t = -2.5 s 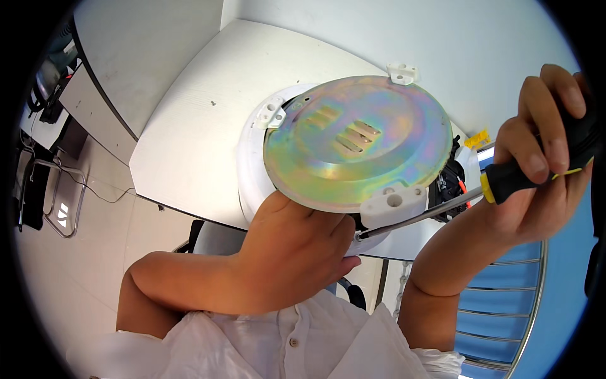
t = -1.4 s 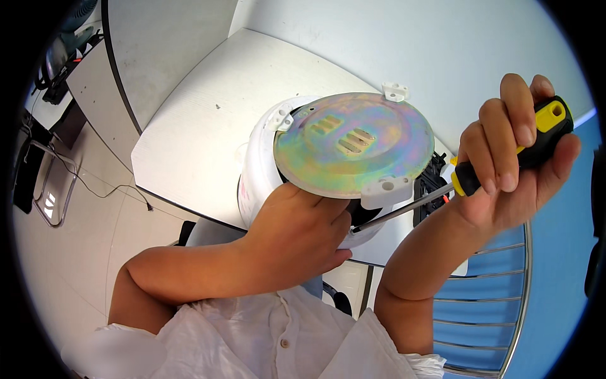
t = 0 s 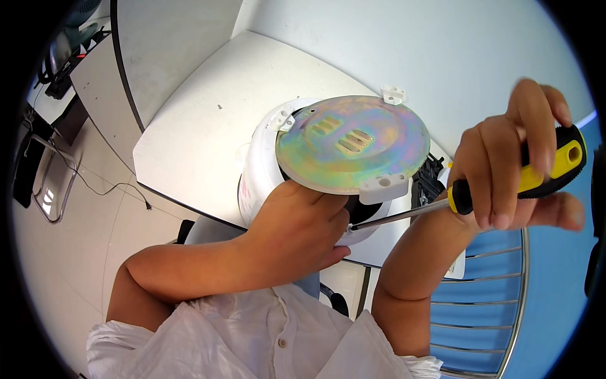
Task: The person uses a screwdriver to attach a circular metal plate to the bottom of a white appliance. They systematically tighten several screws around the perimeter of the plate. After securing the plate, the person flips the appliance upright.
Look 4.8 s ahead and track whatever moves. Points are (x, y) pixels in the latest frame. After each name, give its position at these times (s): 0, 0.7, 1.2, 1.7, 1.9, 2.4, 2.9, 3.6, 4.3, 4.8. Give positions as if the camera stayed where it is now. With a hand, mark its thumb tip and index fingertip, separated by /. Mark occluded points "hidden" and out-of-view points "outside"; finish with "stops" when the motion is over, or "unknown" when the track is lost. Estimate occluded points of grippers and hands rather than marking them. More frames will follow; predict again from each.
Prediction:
black and yellow screwdriver: (473, 193) (482, 190) (482, 208) (480, 200) (483, 194) (486, 199) (483, 198) (485, 197) (485, 198) (488, 208)
right hand: (570, 219)/(557, 126) (574, 211)/(554, 90) (562, 252)/(571, 129) (562, 229)/(564, 118) (571, 199)/(551, 102) (574, 203)/(560, 104) (572, 218)/(575, 108) (576, 200)/(569, 126) (566, 228)/(570, 143) (578, 181)/(586, 136)

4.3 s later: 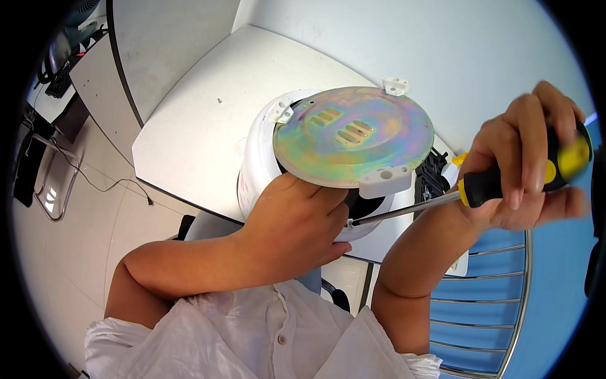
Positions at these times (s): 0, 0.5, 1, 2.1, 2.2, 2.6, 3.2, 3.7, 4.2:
black and yellow screwdriver: (483, 187) (486, 197) (482, 191) (479, 182) (481, 186) (493, 179) (512, 224) (500, 241) (418, 225)
round iridescent metal plate: (353, 136) (353, 135) (352, 135) (353, 137) (353, 136) (354, 138) (351, 133) (348, 126) (334, 112)
white rice cooker body: (310, 179) (309, 179) (311, 178) (311, 179) (311, 179) (310, 179) (327, 180) (331, 187) (320, 181)
small silver screw: (350, 223) (349, 224) (351, 224) (352, 223) (352, 224) (357, 217) (376, 238) (383, 258) (396, 299)
left hand: (332, 250)/(329, 216) (335, 248)/(325, 222) (334, 248)/(324, 222) (334, 249)/(327, 221) (335, 249)/(327, 221) (335, 250)/(328, 223) (342, 216)/(377, 187) (382, 197)/(388, 175) (367, 170)/(377, 160)

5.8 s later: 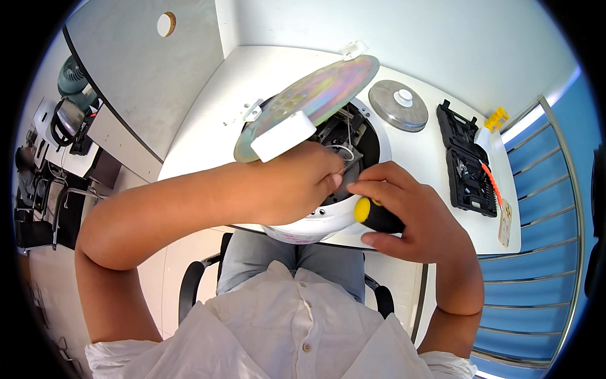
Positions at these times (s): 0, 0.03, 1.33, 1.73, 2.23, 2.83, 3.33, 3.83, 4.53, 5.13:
black and yellow screwdriver: (379, 218) (378, 218) (385, 219) (386, 220) (389, 218) (388, 219) (389, 220) (431, 203) (504, 167) (468, 167)
round iridescent metal plate: (307, 106) (307, 107) (317, 115) (318, 115) (318, 117) (316, 119) (317, 123) (325, 124) stops
white rice cooker body: (314, 174) (313, 174) (321, 173) (326, 175) (324, 176) (327, 178) (327, 180) (327, 179) (323, 186) (321, 184)
left hand: (334, 180)/(330, 188) (333, 184)/(327, 192) (376, 178)/(322, 213) (381, 183)/(324, 217) (374, 184)/(322, 215) (380, 175)/(339, 212) (386, 178)/(342, 216) (393, 176)/(346, 210) (405, 152)/(355, 208) (410, 140)/(374, 201)
right hand: (363, 237)/(358, 194) (363, 236)/(358, 194) (368, 232)/(368, 196) (369, 232)/(371, 196) (374, 229)/(367, 192) (369, 232)/(369, 193) (375, 232)/(373, 193) unknown

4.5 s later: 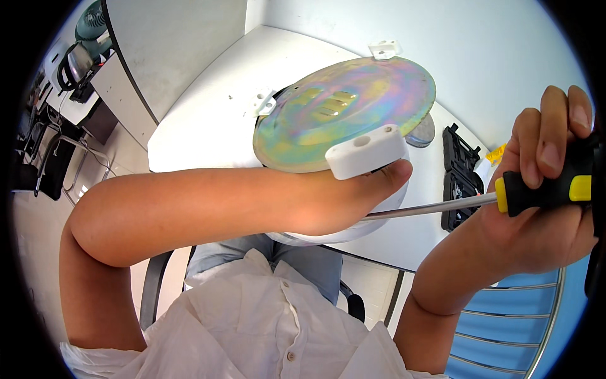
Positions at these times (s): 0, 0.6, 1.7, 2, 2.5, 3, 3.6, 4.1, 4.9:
black and yellow screwdriver: (516, 193) (499, 179) (499, 140) (515, 120) (512, 146) (526, 186) (509, 137) (540, 198) (517, 138)
small silver screw: hidden (352, 225) (342, 227) (332, 255) (349, 248) (353, 262) (357, 254) (362, 286) (359, 264)
left hand: (422, 157)/(355, 207) (431, 145)/(376, 203) (415, 140)/(381, 186) (412, 145)/(386, 187) (412, 140)/(381, 190) (417, 149)/(386, 191) (414, 146)/(391, 192) (416, 144)/(387, 194) (417, 142)/(386, 196)

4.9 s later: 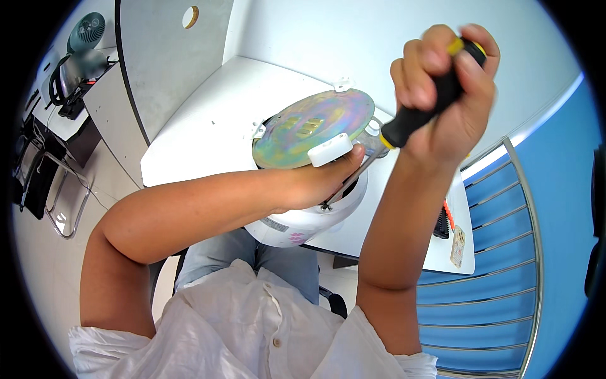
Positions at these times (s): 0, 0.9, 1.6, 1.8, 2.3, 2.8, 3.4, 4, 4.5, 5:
black and yellow screwdriver: (402, 126) (388, 125) (389, 126) (409, 137) (383, 127) (391, 142) (388, 132) (394, 130) (413, 136) (409, 140)
left hand: (363, 147)/(344, 189) (361, 142)/(348, 185) (361, 147)/(347, 189) (361, 146)/(344, 190) (358, 145)/(348, 185) (359, 145)/(345, 187) (362, 146)/(344, 191) (361, 143)/(343, 189) (363, 167)/(358, 170) (310, 247)/(312, 221)
right hand: (483, 57)/(478, 22) (423, 41)/(437, 11) (470, 42)/(440, 4) (479, 87)/(470, 19) (487, 67)/outside (464, 71)/(475, 17) (428, 49)/(461, 24) (438, 44)/(443, 29) (496, 100)/(496, 34) (519, 96)/(502, 24)

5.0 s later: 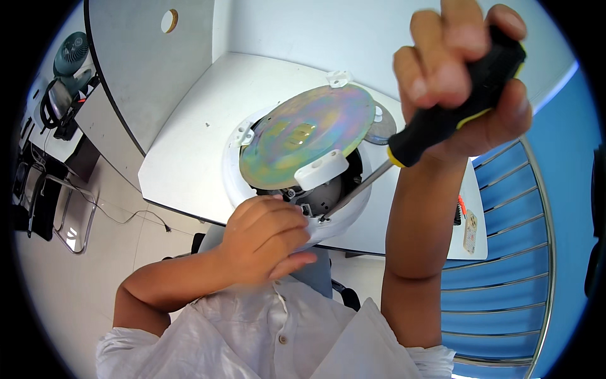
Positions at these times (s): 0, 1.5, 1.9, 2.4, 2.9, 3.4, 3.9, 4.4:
black and yellow screwdriver: (417, 138) (370, 136) (353, 121) (370, 103) (539, 126) (394, 135) (373, 179) (367, 190)
round iridescent metal plate: (307, 135) (307, 135) (307, 135) (307, 135) (307, 135) (300, 101) (293, 136) (293, 145)
white rice cooker body: (297, 180) (303, 179) (303, 178) (310, 171) (304, 163) (293, 156) stops
small silver screw: (322, 219) (324, 211) (319, 210) (314, 200) (291, 185) (291, 185) hidden hidden
left hand: (315, 253)/(313, 227) (311, 234)/(304, 227) (311, 234)/(305, 227) (308, 222)/(295, 212) (286, 206)/(276, 188) (221, 147)/(268, 102) (271, 202)/(274, 162) (272, 198)/(270, 179)

